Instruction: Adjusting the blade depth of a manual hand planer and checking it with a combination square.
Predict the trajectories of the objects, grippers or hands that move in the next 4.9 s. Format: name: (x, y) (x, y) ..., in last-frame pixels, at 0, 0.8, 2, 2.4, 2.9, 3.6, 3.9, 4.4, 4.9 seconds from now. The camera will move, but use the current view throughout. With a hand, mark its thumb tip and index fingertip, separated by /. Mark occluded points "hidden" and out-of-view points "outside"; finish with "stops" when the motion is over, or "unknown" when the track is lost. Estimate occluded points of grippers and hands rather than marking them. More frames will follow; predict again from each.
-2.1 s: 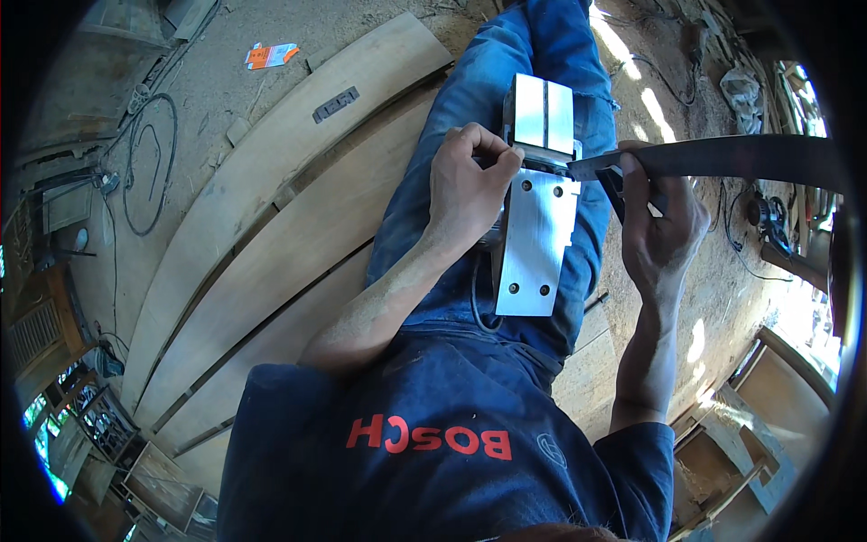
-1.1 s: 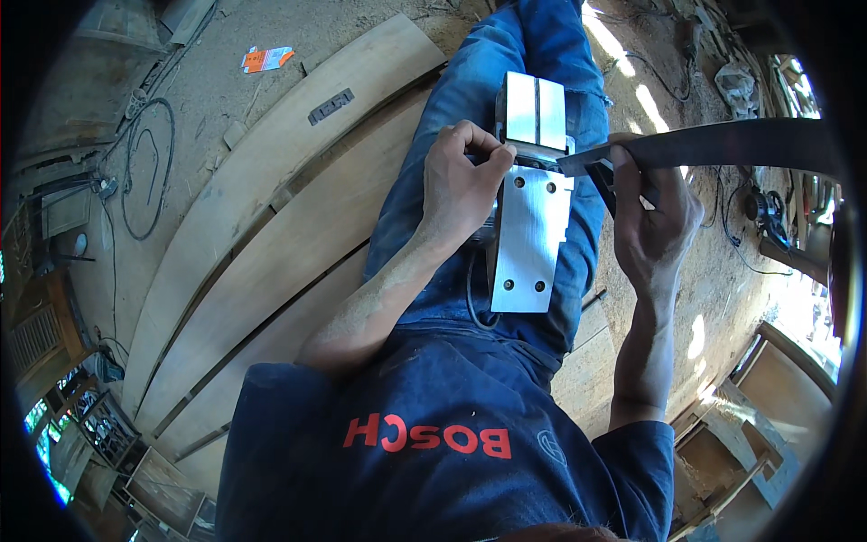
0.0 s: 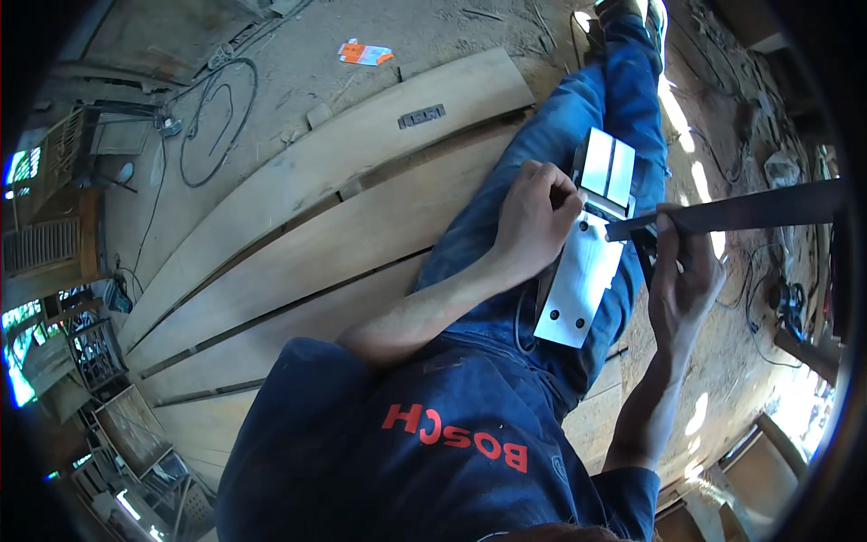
silver hand planer: (588, 236) (591, 227) (591, 227) (591, 227) (591, 227) (591, 227) (591, 227) (591, 227) (570, 223)
combination square: (688, 221) (680, 253) (607, 247) (603, 249) (592, 259) (593, 264) (588, 264) (541, 241) (516, 214)
left hand: (582, 206)/(576, 196) (621, 294)/(637, 259) (562, 239)/(562, 236) (560, 242)/(558, 245) (545, 246)/(554, 232) (541, 278)/(542, 264) (534, 276)/(539, 254) (518, 260)/(534, 230) (501, 236)/(501, 209)
right hand: (663, 224)/(661, 207) (693, 236)/(660, 243) (620, 223)/(601, 247) (621, 228)/(598, 244) (612, 242)/(589, 260) (616, 239)/(590, 260) (610, 239)/(582, 263) (639, 210)/(620, 223) (609, 209)/(606, 209)

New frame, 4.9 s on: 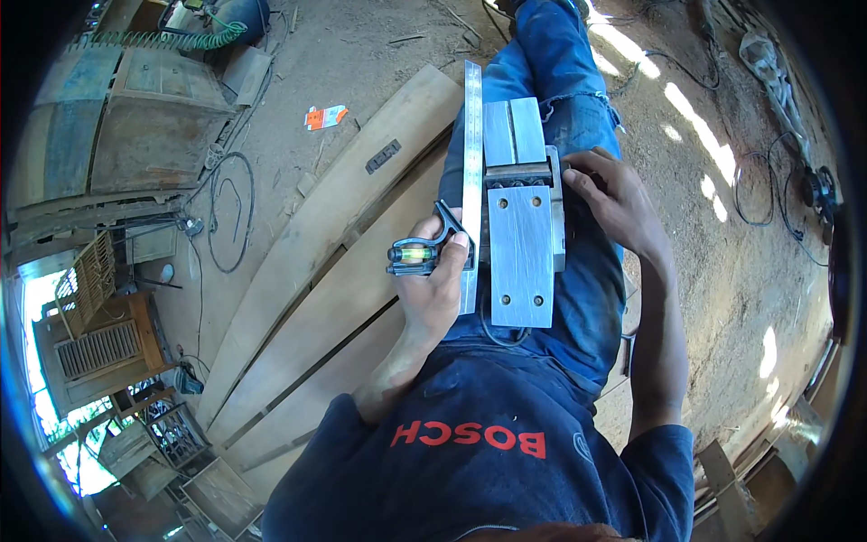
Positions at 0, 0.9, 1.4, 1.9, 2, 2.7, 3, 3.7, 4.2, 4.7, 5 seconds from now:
silver hand planer: (520, 206) (517, 223) (525, 219) (524, 218) (526, 217) (526, 216) (527, 216) (529, 216) (533, 218) (538, 220) (526, 220)
combination square: (470, 217) (476, 231) (480, 232) (479, 229) (479, 229) (480, 227) (481, 227) (497, 220) (519, 217) (525, 218) (573, 237)
left hand: (460, 243)/(457, 217) (474, 261)/(462, 237) (478, 259)/(467, 236) (478, 258)/(469, 236) (478, 259)/(469, 235) (472, 258)/(468, 233) (479, 259)/(470, 235) (489, 252)/(481, 226) (515, 247)/(509, 214) (518, 250)/(514, 218) (561, 276)/(563, 242)
right hand: (570, 174)/(572, 175) (561, 194)/(559, 198) (561, 190)/(559, 197) (562, 192)/(557, 196) (563, 192)/(558, 196) (562, 195)/(559, 194) (561, 198)/(559, 191) (564, 194)/(561, 189) (565, 194)/(562, 188) (567, 198)/(566, 186) (580, 245)/(576, 218)

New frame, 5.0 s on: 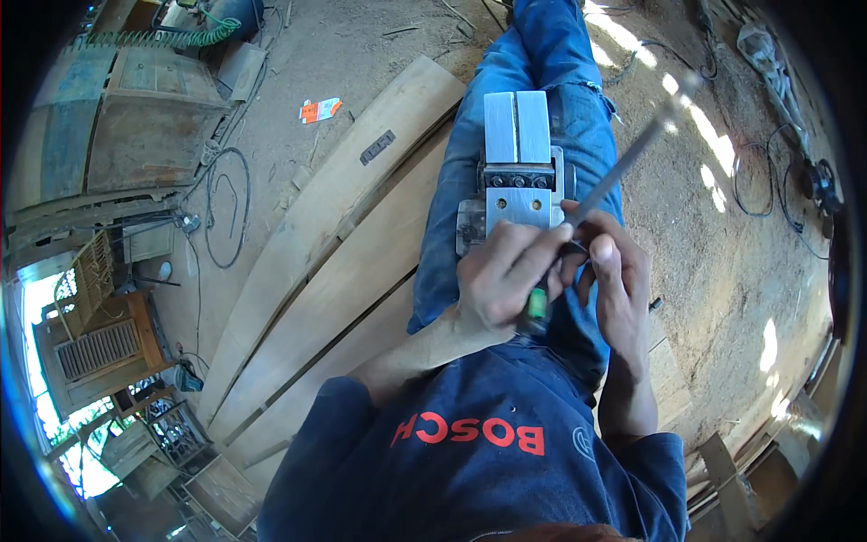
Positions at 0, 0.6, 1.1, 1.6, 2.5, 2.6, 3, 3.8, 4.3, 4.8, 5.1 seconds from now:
silver hand planer: (519, 201) (519, 201) (544, 212) (542, 211) (539, 212) stops
combination square: (570, 225) (623, 226) (640, 159) (621, 152) (640, 160) (654, 163) (662, 169) (632, 156) (631, 158) (623, 152) (609, 143)
left hand: (558, 264)/(560, 229) (519, 240)/(515, 208) (535, 181)/(527, 183) (537, 180)/(529, 187) (534, 181)/(526, 187) stops
right hand: (577, 233)/(573, 205) (625, 221)/(620, 197) (617, 167)/(616, 141) (597, 168)/(592, 139) (614, 169)/(609, 140) (627, 171)/(624, 142) (634, 177)/(630, 150) (609, 170)/(605, 140) (597, 169)/(589, 138) (590, 168)/(584, 140) (584, 169)/(575, 141)

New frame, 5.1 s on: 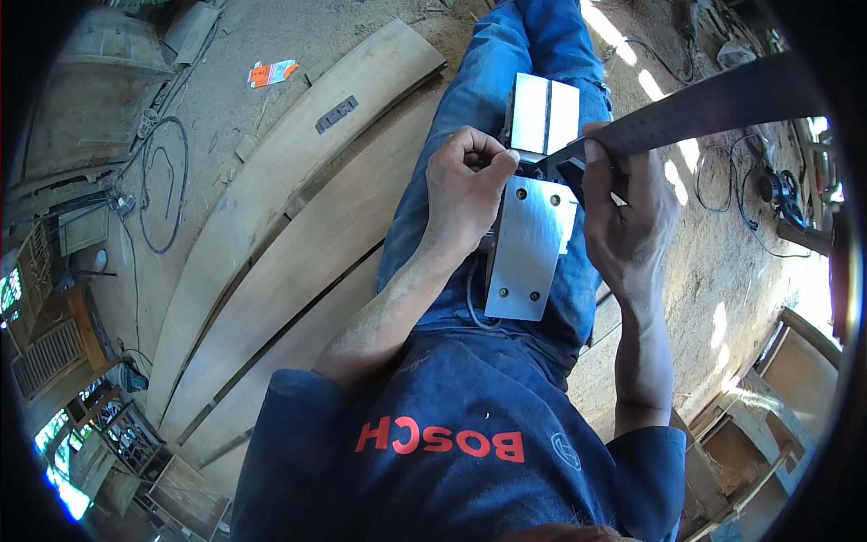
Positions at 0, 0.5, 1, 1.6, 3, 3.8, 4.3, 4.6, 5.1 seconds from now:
silver hand planer: (536, 198) (533, 197) (559, 179) (559, 179) (525, 185) (515, 183) stops
combination square: (623, 140) (636, 156) (609, 185) (544, 189) (452, 183) (458, 184) (458, 188) (457, 190) (498, 179)
left hand: (512, 160)/(504, 166) (504, 159)/(494, 160) (536, 250)/(568, 207) (504, 273)/(507, 234) (455, 221)/(434, 212) (460, 220)/(444, 215) (464, 228)/(442, 216) (463, 232)/(442, 221) (497, 221)/(478, 210)
right hand: (591, 160)/(590, 131) (604, 165)/(608, 136) (616, 184)/(595, 169) (571, 155)/(553, 186) (564, 164)/(552, 158) stops

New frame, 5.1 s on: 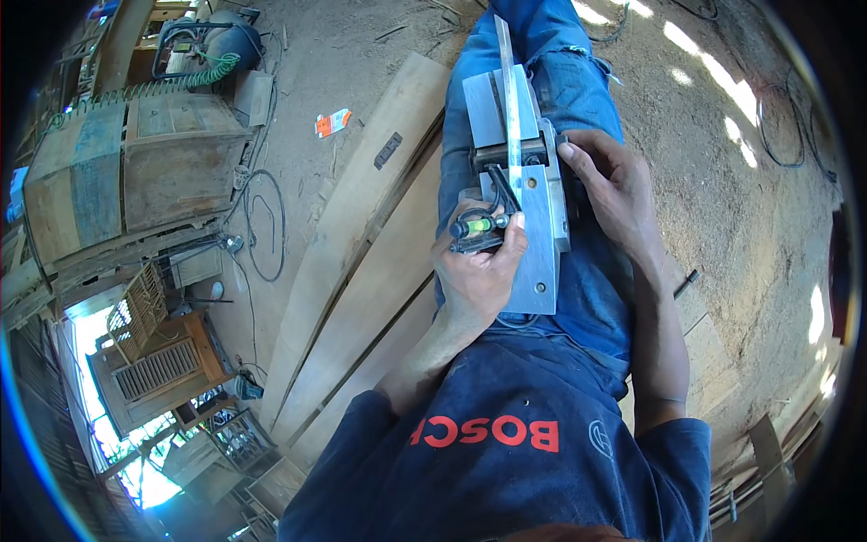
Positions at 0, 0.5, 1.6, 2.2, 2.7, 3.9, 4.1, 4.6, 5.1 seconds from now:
silver hand planer: (521, 186) (527, 185) (521, 186) (537, 189) (554, 189) stops
combination square: (512, 183) (517, 187) (583, 192) (607, 203) (575, 92) (554, 92) (543, 95) (551, 93) (570, 102)
left hand: (519, 224)/(499, 216) (522, 228)/(505, 222) (572, 274)/(569, 244) (504, 187)/(493, 173) (519, 154)/(517, 160) (518, 161)/(522, 164) (518, 162)/(521, 165) (518, 162)/(521, 165) (511, 161)/(510, 161)

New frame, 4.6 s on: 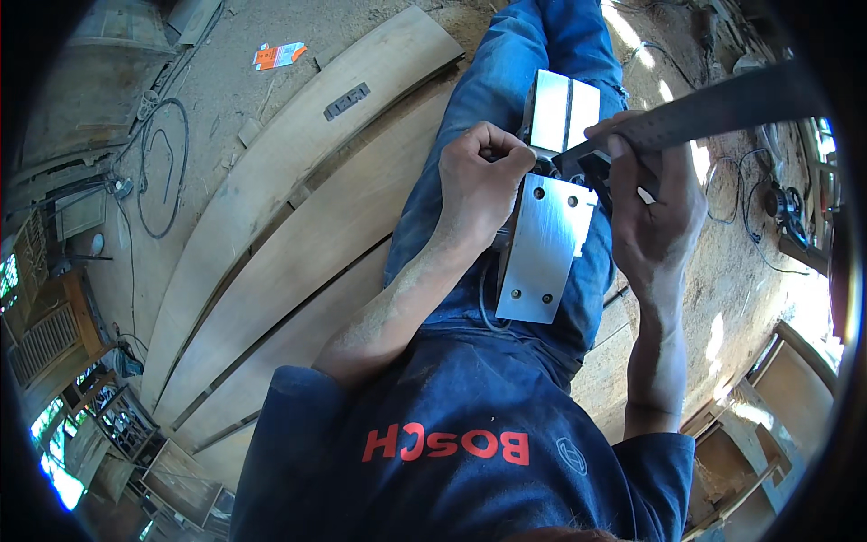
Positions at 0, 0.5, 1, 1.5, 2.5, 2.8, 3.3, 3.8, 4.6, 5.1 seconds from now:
silver hand planer: (553, 199) (548, 195) (545, 187) (545, 187) (506, 182) stops
combination square: (642, 134) (654, 150) (611, 201) (501, 209) (490, 172) (487, 173) stops
left hand: (525, 160)/(524, 162) (518, 156)/(513, 155) (556, 280)/(585, 233) (500, 269)/(483, 203) (485, 205)/(470, 151) (480, 207)/(467, 153) (472, 208)/(467, 159) stops
right hand: (615, 155)/(619, 126) (623, 161)/(628, 135) (602, 230)/(580, 213) (540, 262)/(517, 207) (578, 168)/(566, 156) (577, 169)/(565, 157) (576, 169)/(564, 156) (573, 168)/(563, 158) (570, 170)/(563, 155) (569, 173)/(566, 149)

